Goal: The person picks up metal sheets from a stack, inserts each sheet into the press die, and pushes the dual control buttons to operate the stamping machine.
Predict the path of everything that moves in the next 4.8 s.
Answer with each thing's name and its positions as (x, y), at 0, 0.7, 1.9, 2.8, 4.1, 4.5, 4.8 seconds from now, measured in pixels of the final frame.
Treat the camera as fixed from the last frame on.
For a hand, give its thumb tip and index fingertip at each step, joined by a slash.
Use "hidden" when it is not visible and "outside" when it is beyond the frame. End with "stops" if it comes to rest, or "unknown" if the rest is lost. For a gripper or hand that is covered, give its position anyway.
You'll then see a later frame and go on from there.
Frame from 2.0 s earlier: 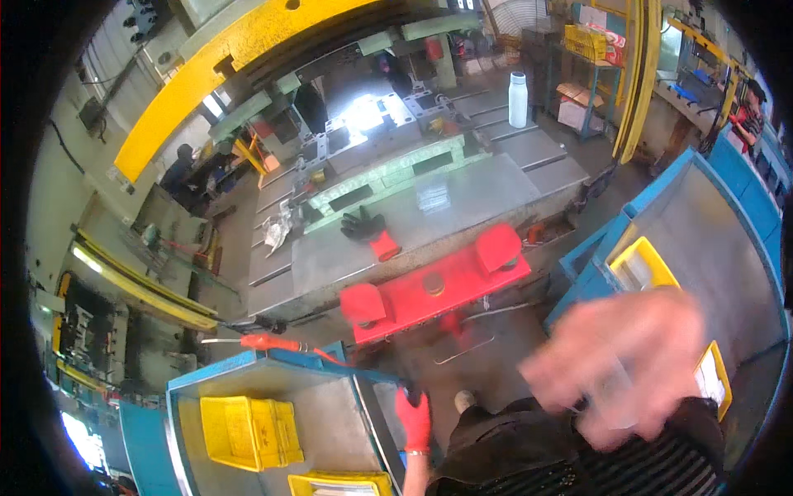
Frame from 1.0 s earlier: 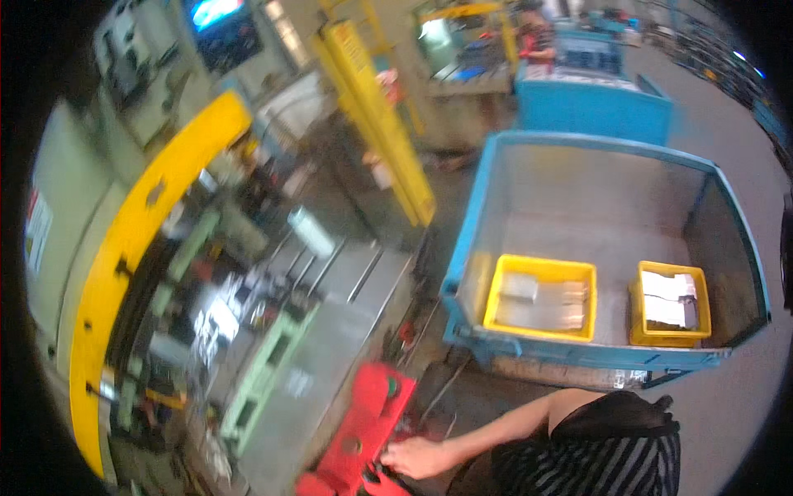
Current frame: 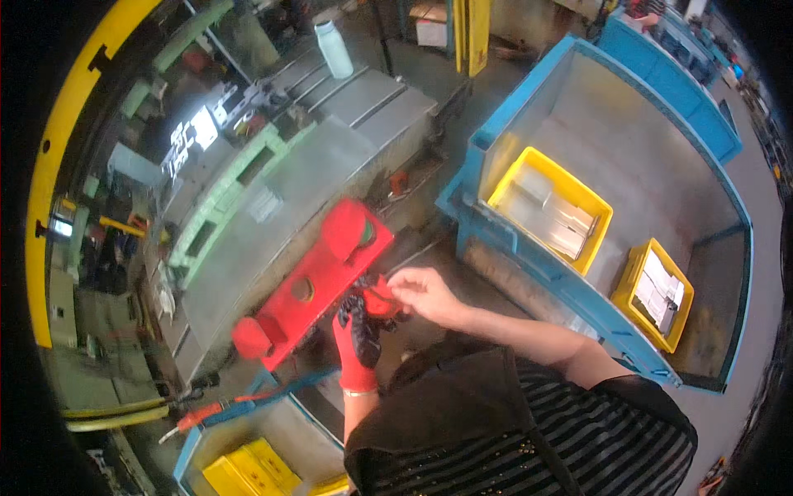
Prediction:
left hand: (363, 305)/(367, 295) (359, 293)/(356, 283) (378, 288)/(378, 277) (394, 268)/(396, 260) (382, 286)/(376, 285) (395, 338)/(390, 325) (372, 364)/(363, 343)
right hand: (392, 296)/(387, 296) (394, 283)/(395, 288) (368, 262)/(355, 262) (377, 238)/(368, 234) (348, 178)/(337, 171) (310, 251)/(307, 245) (352, 217)/(350, 223)

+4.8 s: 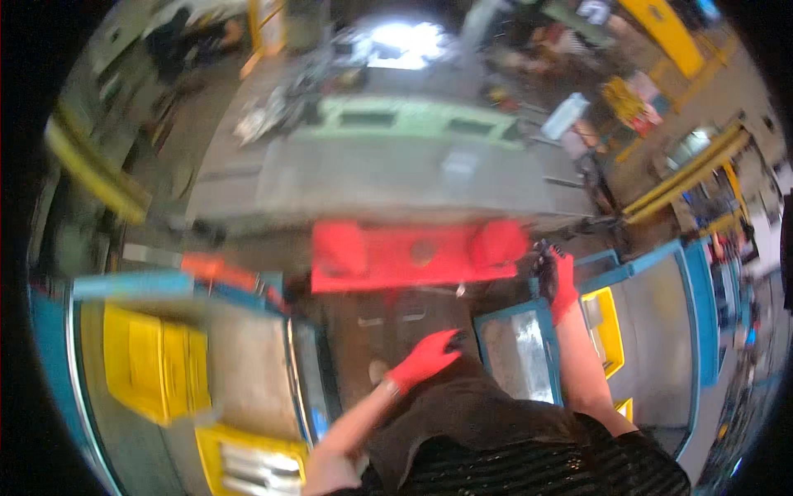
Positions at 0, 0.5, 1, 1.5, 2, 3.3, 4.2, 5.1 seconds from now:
small metal sheet: hidden hidden hidden (468, 150) (462, 145) (449, 163) (415, 36) (425, 40)
left hand: (457, 355)/(457, 332) (359, 308)/(356, 300) (393, 316)/(384, 300) (373, 263)/(370, 244) (403, 211)/(403, 204) (426, 175)/(425, 165) (328, 231)/(323, 221) (293, 247)/(286, 239)
right hand: (546, 242)/(538, 243) (495, 168)/(502, 150) (471, 162)/(469, 147) (478, 163)/(479, 159) (476, 166)/(476, 162) (465, 163)/(455, 158) (422, 43)/(422, 43) (474, 87)/(476, 69)

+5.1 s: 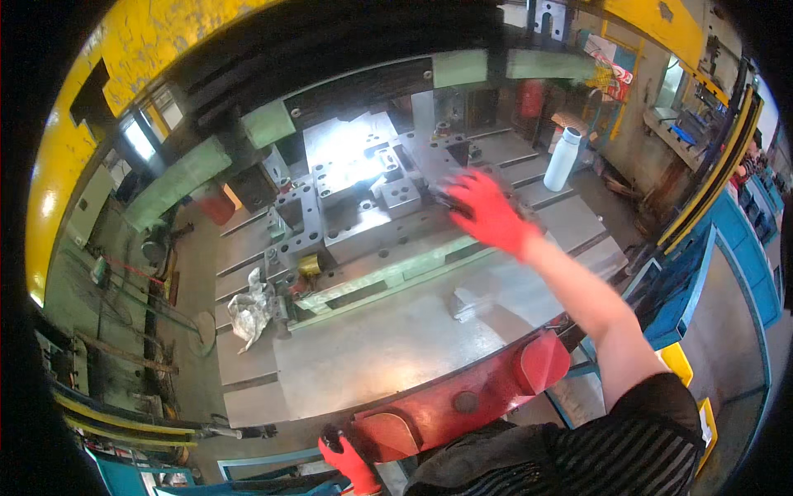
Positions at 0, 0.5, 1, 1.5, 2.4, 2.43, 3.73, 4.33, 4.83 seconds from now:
small metal sheet: hidden hidden hidden hidden hidden hidden (492, 299) (411, 242) (357, 167)
left hand: (342, 436)/(332, 428) (349, 434)/(354, 426) (344, 437)/(347, 428) (344, 438)/(348, 431) (353, 447)/(353, 439) (352, 448)/(351, 440) (328, 220)/(315, 225) (340, 352)/(329, 353) (336, 336)/(322, 335)
right hand: (452, 217)/(445, 193) (540, 358)/(538, 353) (533, 365)/(533, 354) (530, 368)/(531, 357) (477, 300)/(472, 279) (477, 299)/(472, 281) (516, 296)/(512, 292) (436, 257)/(427, 239) (363, 173)/(364, 171)

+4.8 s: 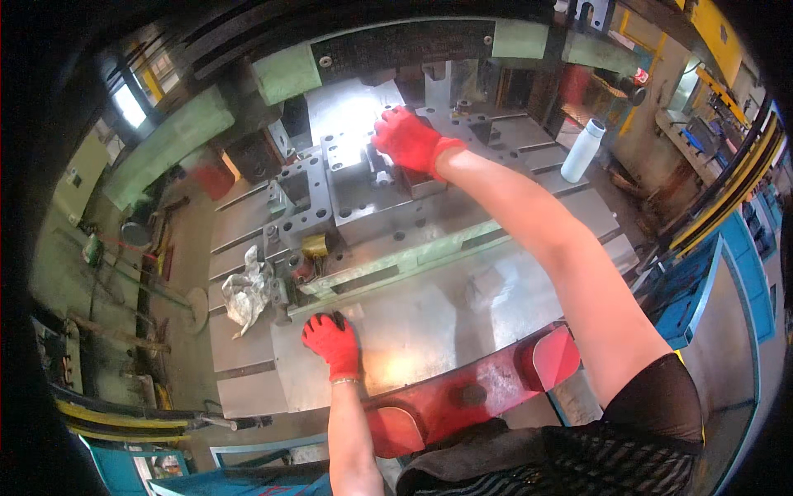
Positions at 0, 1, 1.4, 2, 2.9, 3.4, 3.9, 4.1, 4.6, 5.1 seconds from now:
left hand: (343, 320)/(328, 318) (352, 380)/(338, 375) (352, 416)/(339, 410) unknown
right hand: (387, 145)/(388, 143) (384, 154)/(383, 154) (407, 164)/(398, 147) (561, 353)/(561, 346) (548, 352)/(553, 345) (575, 326)/(574, 322) (492, 294)/(487, 268) (492, 289)/(485, 273) (500, 299)/(496, 291) (496, 296)/(492, 260)

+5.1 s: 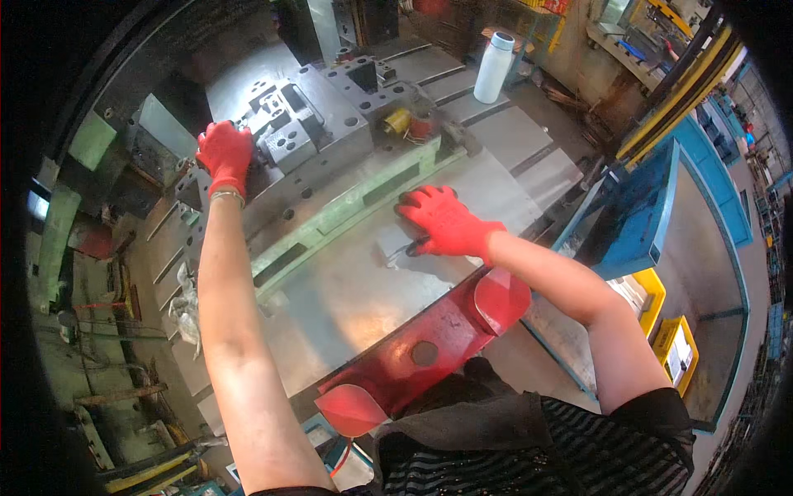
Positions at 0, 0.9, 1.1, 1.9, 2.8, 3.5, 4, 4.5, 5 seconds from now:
small metal sheet: (248, 125) (256, 317) (268, 301) hidden (277, 305) stops
small metal sheet: hidden hidden hidden (355, 273) (250, 122) (248, 128) (262, 121) stops
left hand: (246, 130)/(229, 130) (259, 323)/(251, 328) (265, 308)/(255, 315) (330, 312)/(319, 296) (304, 375)/(300, 369) (306, 381)/(301, 376) (308, 416)/(300, 413) (323, 410)/(319, 406) (320, 404)/(317, 400)
right hand: (416, 249)/(401, 211) (420, 238)/(415, 229) (418, 245)/(413, 238) (371, 261)/(372, 254) (266, 127)/(267, 127) (266, 127)/(267, 125) (361, 157)/(343, 128) (507, 297)/(503, 286) (497, 294)/(499, 281)

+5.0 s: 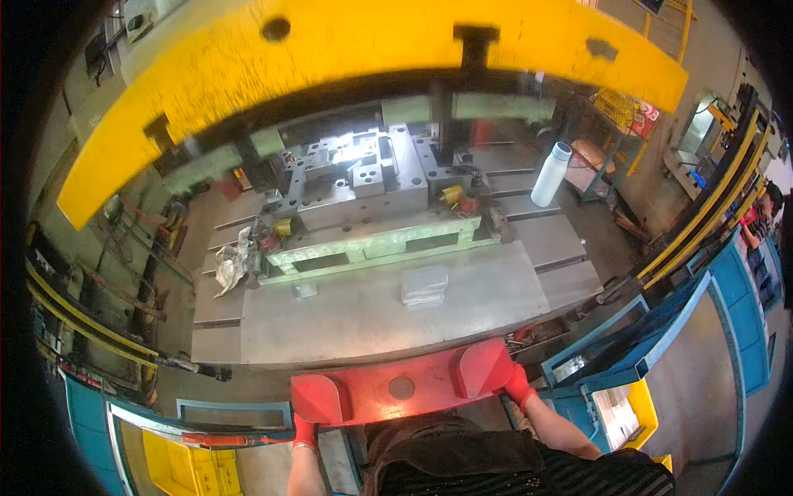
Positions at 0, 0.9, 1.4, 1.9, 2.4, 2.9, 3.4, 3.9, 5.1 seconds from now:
small metal sheet: (354, 153) (354, 153) (354, 153) (354, 153) (354, 153) (354, 153) (354, 153) (345, 150) (307, 287)
small metal sheet: hidden hidden hidden hidden hidden hidden hidden (451, 277) (371, 205)
left hand: (292, 395)/(292, 392) (304, 404)/(309, 402) (298, 416)/(300, 416) (296, 415)/(290, 411) (288, 415)/(282, 411) (282, 417)/(270, 409) (297, 302)/(287, 283) (340, 156)/(329, 151) (304, 326)/(295, 316)
right hand: (491, 376)/(497, 365) (483, 308)/(486, 281) (423, 286)/(420, 262) (429, 284)/(429, 262) (435, 273)/(432, 265) (435, 277)/(430, 271) (437, 282)/(435, 278) (465, 275)/(460, 277) (388, 212)/(384, 199)

